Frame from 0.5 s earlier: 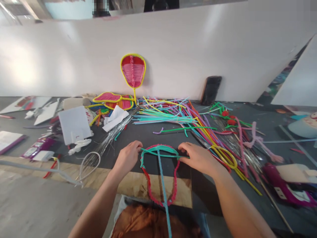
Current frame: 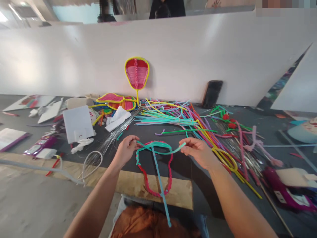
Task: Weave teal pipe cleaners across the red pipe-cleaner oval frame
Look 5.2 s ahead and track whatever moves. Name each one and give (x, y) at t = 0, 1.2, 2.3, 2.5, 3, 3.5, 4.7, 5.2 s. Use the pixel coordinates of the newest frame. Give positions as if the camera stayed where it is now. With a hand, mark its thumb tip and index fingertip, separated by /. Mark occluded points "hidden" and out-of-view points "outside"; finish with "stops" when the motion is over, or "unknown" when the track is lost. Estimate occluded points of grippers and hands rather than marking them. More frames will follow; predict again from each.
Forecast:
teal pipe cleaner: (158, 153) (161, 145) (160, 144) (159, 144) (161, 143) (160, 143) (160, 141) (160, 140)
left hand: (137, 140)/(138, 140) (149, 139)/(151, 136) (153, 143)/(157, 145) (155, 142)/(157, 144) (158, 144)/(157, 147) (158, 144)/(159, 146) (157, 144)/(158, 144) (158, 143)/(159, 143)
right hand: (180, 148)/(178, 144) (172, 148)/(172, 148) (165, 143)/(166, 144) (164, 145)/(164, 144) (165, 143)/(165, 145) (164, 145)/(164, 146) (162, 144)/(162, 145) (161, 143)/(160, 145)

